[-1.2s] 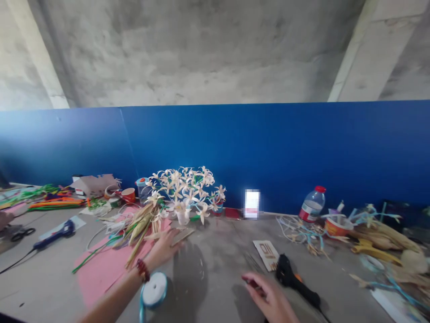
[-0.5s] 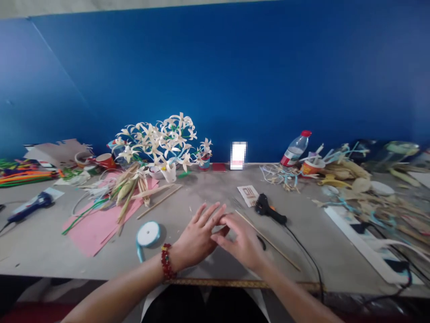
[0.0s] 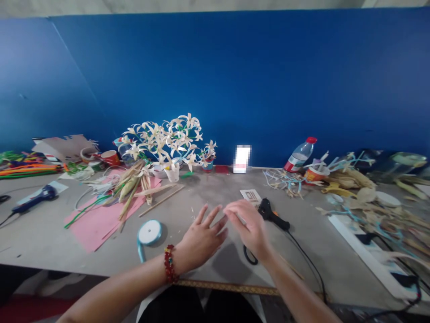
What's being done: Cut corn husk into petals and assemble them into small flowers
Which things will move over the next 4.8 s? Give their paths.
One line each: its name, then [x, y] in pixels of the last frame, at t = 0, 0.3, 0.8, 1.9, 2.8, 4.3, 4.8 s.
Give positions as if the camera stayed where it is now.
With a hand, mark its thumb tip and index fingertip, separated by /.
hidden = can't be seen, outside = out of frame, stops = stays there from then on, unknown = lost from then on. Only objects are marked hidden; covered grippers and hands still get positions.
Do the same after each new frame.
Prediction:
left hand: [222, 247]/[228, 233] [221, 251]/[222, 246] [219, 249]/[220, 245] [215, 228]/[219, 209] [206, 209]/[204, 223] [206, 222]/[209, 225] [194, 211]/[195, 220]
right hand: [230, 211]/[226, 217] [210, 217]/[212, 224] [234, 198]/[238, 207] [219, 211]/[225, 220] [206, 223]/[206, 233] [201, 256]/[197, 255] [203, 261]/[200, 260]

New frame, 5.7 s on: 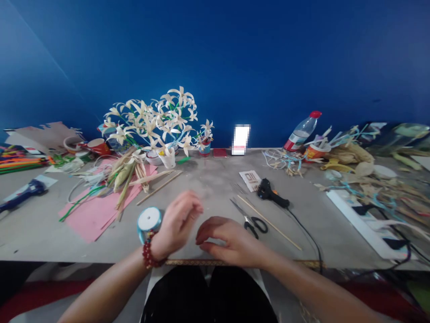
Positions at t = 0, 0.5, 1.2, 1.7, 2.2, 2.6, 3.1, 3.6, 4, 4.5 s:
left hand: [199, 208]/[202, 214] [181, 192]/[178, 202] [199, 206]/[212, 208] [194, 199]/[213, 203] [194, 200]/[213, 204] [213, 219]/[218, 211] [218, 216]/[224, 212] [211, 212]/[216, 215] [195, 202]/[198, 206] [183, 227]/[192, 224]
right hand: [204, 245]/[200, 246] [224, 213]/[217, 205] [217, 208]/[212, 208] [220, 217]/[212, 214] [238, 202]/[238, 207] [230, 198]/[232, 216] [224, 201]/[223, 214] [221, 204]/[216, 212] [223, 207]/[216, 213] [192, 216]/[188, 227]

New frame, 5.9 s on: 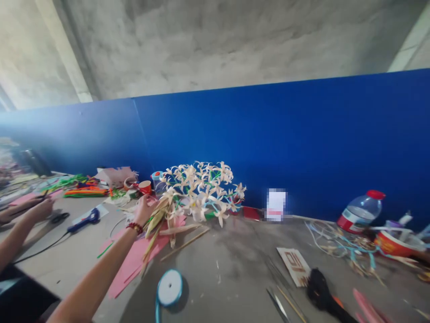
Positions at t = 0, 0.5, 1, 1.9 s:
clear water bottle with blue and orange lid: [159, 181] [151, 204] [134, 258] [149, 318]

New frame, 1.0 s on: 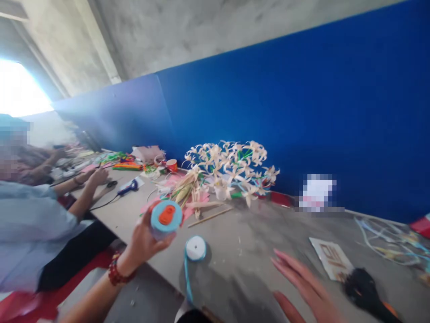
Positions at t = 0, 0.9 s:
clear water bottle with blue and orange lid: [165, 223] [180, 270]
left hand: [171, 229]/[159, 201] [187, 279]/[175, 246]
right hand: [280, 291]/[274, 263] [185, 278]/[195, 284]

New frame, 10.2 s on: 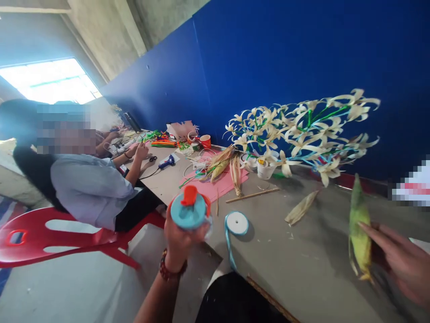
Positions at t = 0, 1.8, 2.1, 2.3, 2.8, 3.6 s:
clear water bottle with blue and orange lid: [189, 215] [192, 160] [211, 126] [217, 133] [221, 132] [221, 132]
green corn husk: [360, 229] hidden hidden hidden [395, 271] [353, 264]
left hand: [205, 223]/[190, 202] [192, 146]/[181, 133] [217, 118]/[212, 111] [224, 126]/[220, 120] [220, 150]/[221, 150] [372, 292]/[366, 287]

